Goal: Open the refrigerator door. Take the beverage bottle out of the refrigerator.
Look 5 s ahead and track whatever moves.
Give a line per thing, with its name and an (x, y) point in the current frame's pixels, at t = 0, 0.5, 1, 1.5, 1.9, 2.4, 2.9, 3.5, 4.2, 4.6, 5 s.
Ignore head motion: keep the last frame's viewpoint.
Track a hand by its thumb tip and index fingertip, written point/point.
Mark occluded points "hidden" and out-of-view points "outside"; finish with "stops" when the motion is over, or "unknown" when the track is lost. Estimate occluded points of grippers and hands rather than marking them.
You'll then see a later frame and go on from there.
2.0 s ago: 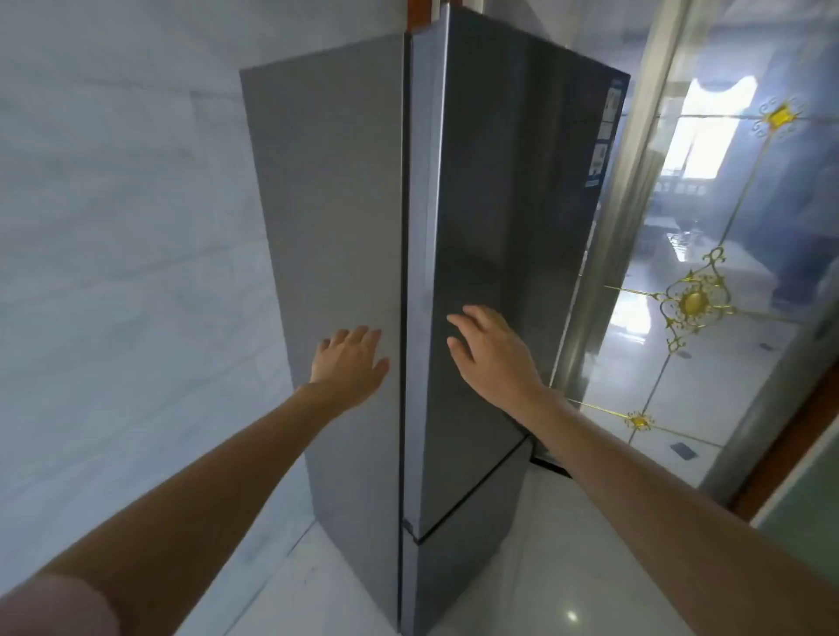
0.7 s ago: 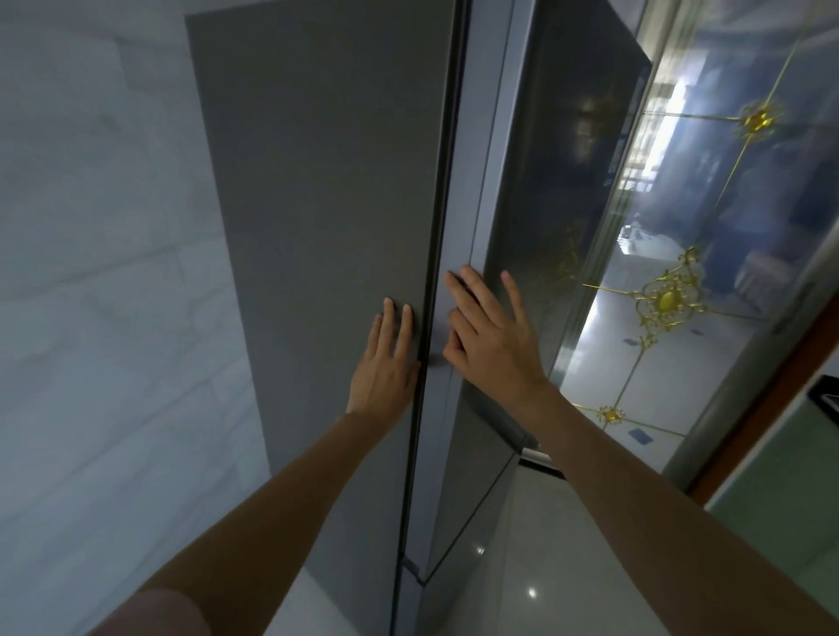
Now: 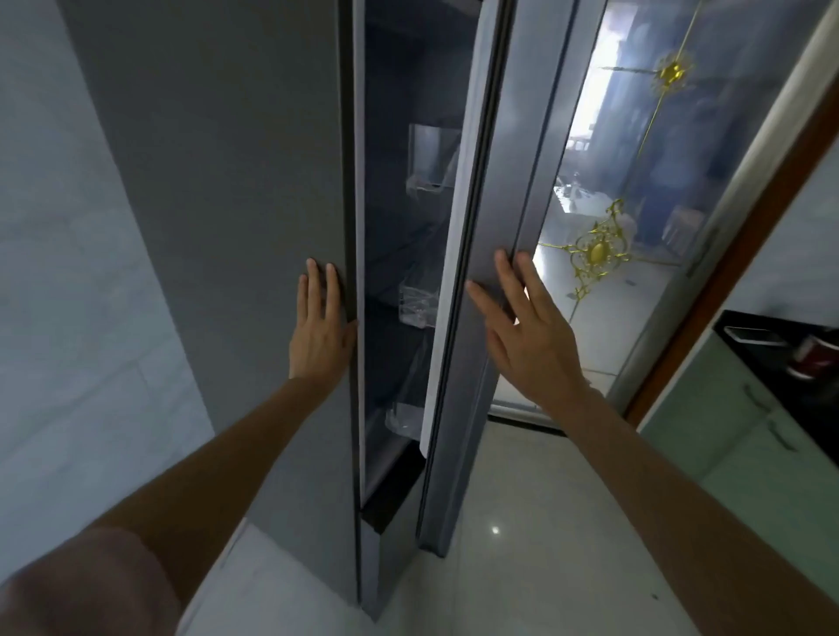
gray upper refrigerator door: (496, 249) (600, 263) (628, 269) (662, 260) (659, 234) (662, 219) (665, 213) (667, 222) (646, 235) stops
left hand: (353, 319)/(326, 268) (356, 335)/(342, 277) (509, 395)/(515, 337) (666, 460)/(678, 412) (703, 428)/(721, 383) (720, 401)/(731, 358) (713, 365)/(713, 327) (693, 347)/(687, 319) (558, 403)/(540, 381) (486, 393)/(466, 376) (435, 311)/(413, 293)
right hand: (491, 308)/(480, 270) (581, 333)/(618, 283) (661, 341)/(702, 289) (716, 335)/(758, 285) (758, 316)/(797, 274) (755, 287)/(794, 248) (737, 264)/(766, 227) (728, 283)/(722, 270) (611, 380)/(608, 379) (521, 356)/(514, 346) (467, 276)/(457, 267)

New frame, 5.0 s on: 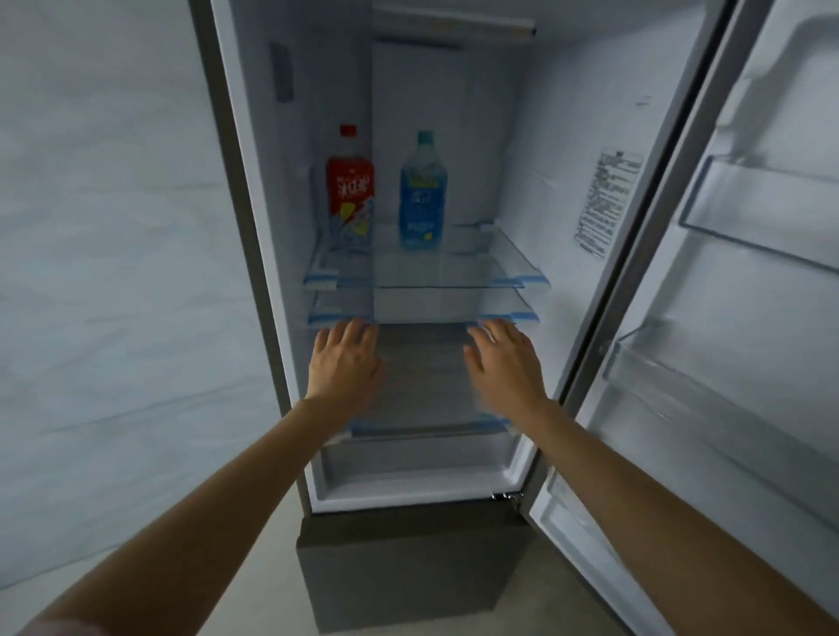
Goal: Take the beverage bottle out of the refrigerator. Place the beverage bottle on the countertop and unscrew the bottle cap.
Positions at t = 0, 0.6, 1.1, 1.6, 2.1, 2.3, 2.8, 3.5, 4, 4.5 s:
blue beverage bottle: (422, 197) (422, 197) (422, 192) (420, 189) (418, 196) (387, 257) outside hidden hidden hidden
teal bottle cap: (425, 138) (425, 138) (424, 132) (420, 127) (419, 105) (383, 151) outside hidden hidden hidden
left hand: (378, 359)/(369, 327) (406, 242)/(387, 210) (413, 195)/(395, 179) (413, 190)/(399, 176) (410, 205)/(377, 168) (381, 268)/(334, 229) outside unknown
right hand: (471, 346)/(476, 332) (449, 227)/(457, 201) (421, 206)/(445, 171) (421, 199)/(440, 164) (423, 203)/(443, 159) (396, 260)/(405, 217) outside/(149, 556) unknown

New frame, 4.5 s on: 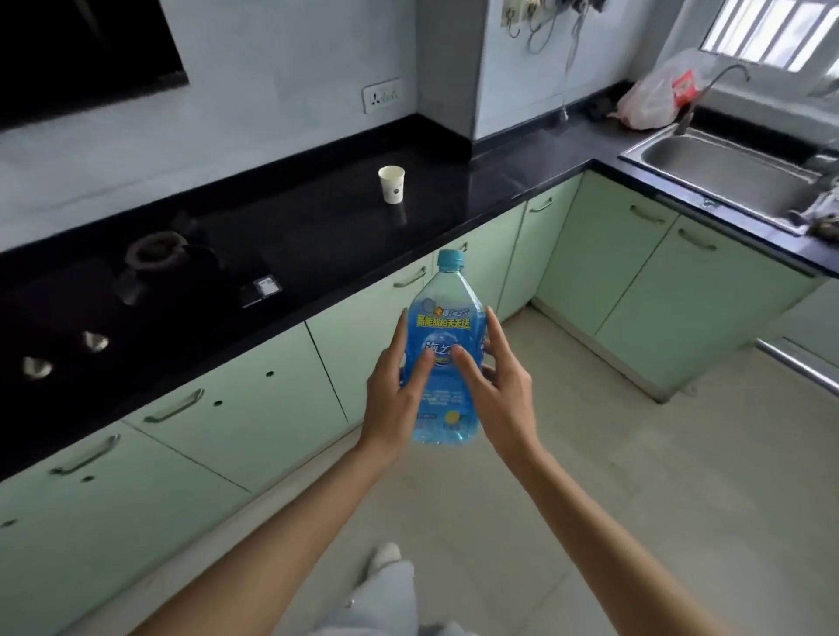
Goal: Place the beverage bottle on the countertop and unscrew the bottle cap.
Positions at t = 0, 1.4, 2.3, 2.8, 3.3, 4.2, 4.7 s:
blue beverage bottle: (444, 354) (451, 150) (443, 140) (449, 142) (451, 137) stops
teal bottle cap: (451, 260) (445, 86) (437, 100) (450, 108) (451, 101) (452, 90) (453, 87)
left hand: (438, 344)/(413, 305) (446, 148)/(426, 137) (447, 156)/(420, 138) (452, 167)/(427, 145) (454, 148)/(431, 133) (457, 143)/(436, 131) (458, 143)/(438, 127)
right hand: (454, 347)/(489, 304) (452, 149)/(461, 133) (449, 152)/(448, 127) (463, 157)/(454, 130) (449, 117)/(445, 109) (441, 122)/(444, 110) (442, 118)/(442, 112)

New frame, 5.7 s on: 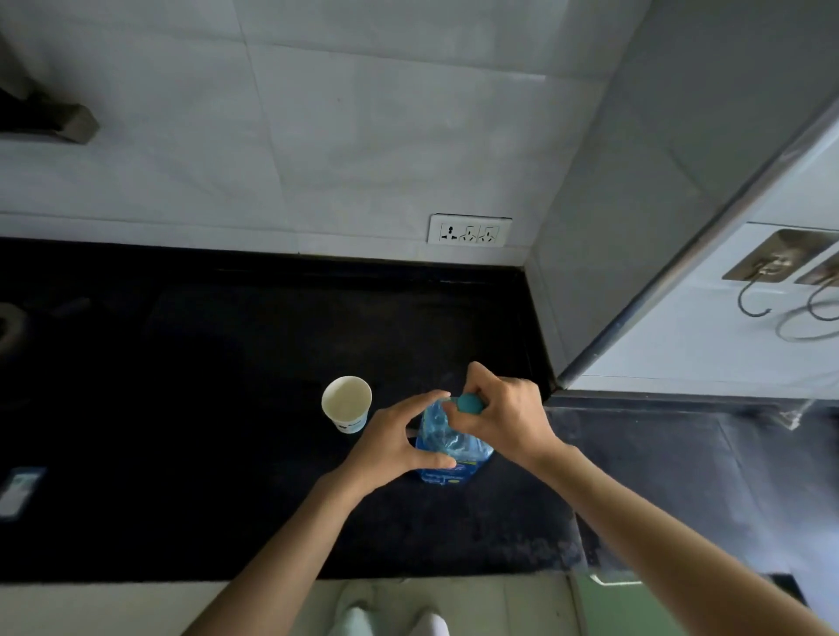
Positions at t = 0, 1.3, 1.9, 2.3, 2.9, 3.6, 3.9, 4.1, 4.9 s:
right hand: (449, 403)/(476, 398) (446, 406)/(470, 400) (450, 419)/(464, 388) (448, 396)/(476, 389) (459, 422)/(453, 401) (452, 420)/(463, 396) (445, 427)/(457, 378) (442, 409)/(474, 396) (453, 420)/(448, 383)

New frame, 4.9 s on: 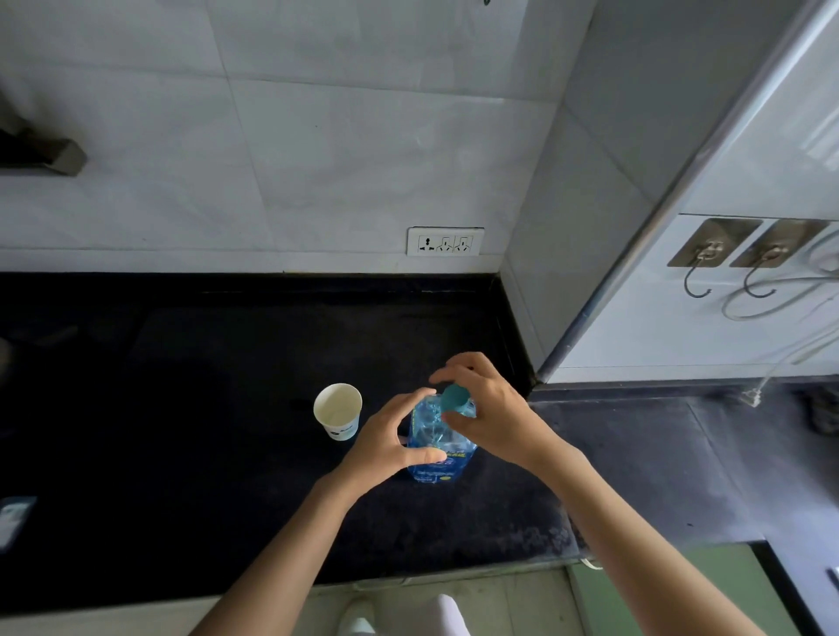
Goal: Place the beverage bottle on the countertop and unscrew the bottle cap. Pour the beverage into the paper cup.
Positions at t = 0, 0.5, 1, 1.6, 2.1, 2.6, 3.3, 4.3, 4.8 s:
blue beverage bottle: (442, 439) (443, 440) (443, 437) (445, 436) (446, 436) (445, 437) (443, 441) (398, 454) (389, 456)
teal bottle cap: (455, 396) (455, 396) (485, 378) (528, 477) (527, 488) stops
left hand: (444, 453)/(435, 390) (445, 453)/(437, 389) (445, 452)/(437, 390) (443, 452)/(438, 392) (441, 453)/(437, 392) (444, 454)/(438, 391) (436, 460)/(419, 404) (370, 449)/(363, 427) (365, 458)/(349, 434)
right hand: (440, 411)/(433, 377) (438, 413)/(436, 371) (474, 392)/(470, 365) (517, 482)/(534, 481) (518, 505)/(529, 481) (446, 467)/(481, 403) (437, 477)/(459, 413) (378, 471)/(418, 412) (374, 472)/(409, 419)

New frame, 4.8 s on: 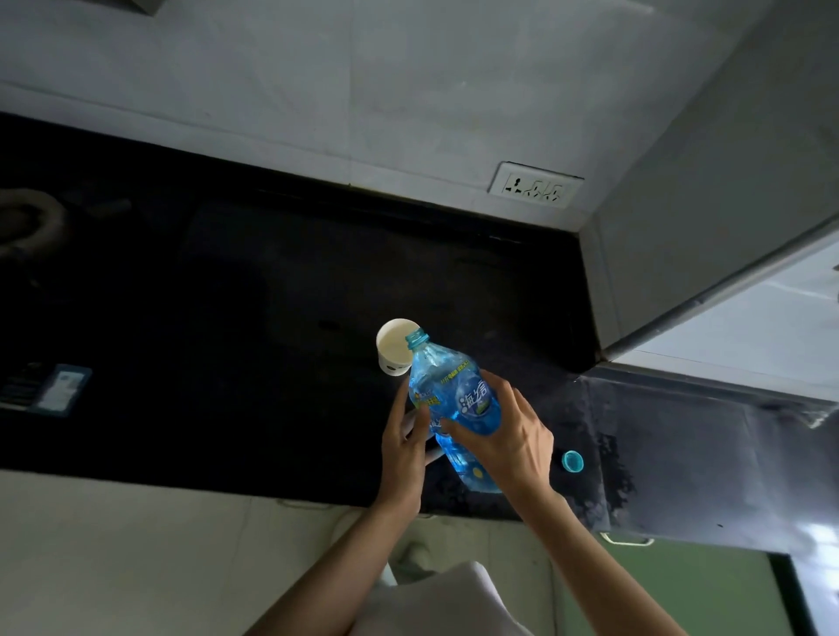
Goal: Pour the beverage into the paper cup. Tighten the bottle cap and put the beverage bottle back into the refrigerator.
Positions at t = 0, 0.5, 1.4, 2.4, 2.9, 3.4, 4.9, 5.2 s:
blue beverage bottle: (456, 407) (456, 410) (464, 411) (466, 404) (491, 400) (515, 408) stops
teal bottle cap: (573, 462) (573, 462) (573, 462) (573, 462) (573, 462) hidden (578, 444) (592, 393)
left hand: (432, 403)/(415, 374) (433, 402)/(422, 378) (440, 400)/(430, 380) (444, 397)/(423, 363) (476, 402)/(461, 361) (507, 422)/(491, 373) (510, 427)/(519, 358) (507, 426)/(518, 359)
right hand: (441, 420)/(482, 373) (443, 416)/(480, 373) (453, 412)/(487, 366) (458, 418)/(494, 369) (489, 426)/(525, 369) (516, 437)/(547, 378) (578, 454)/(585, 435) (591, 413)/(603, 381)

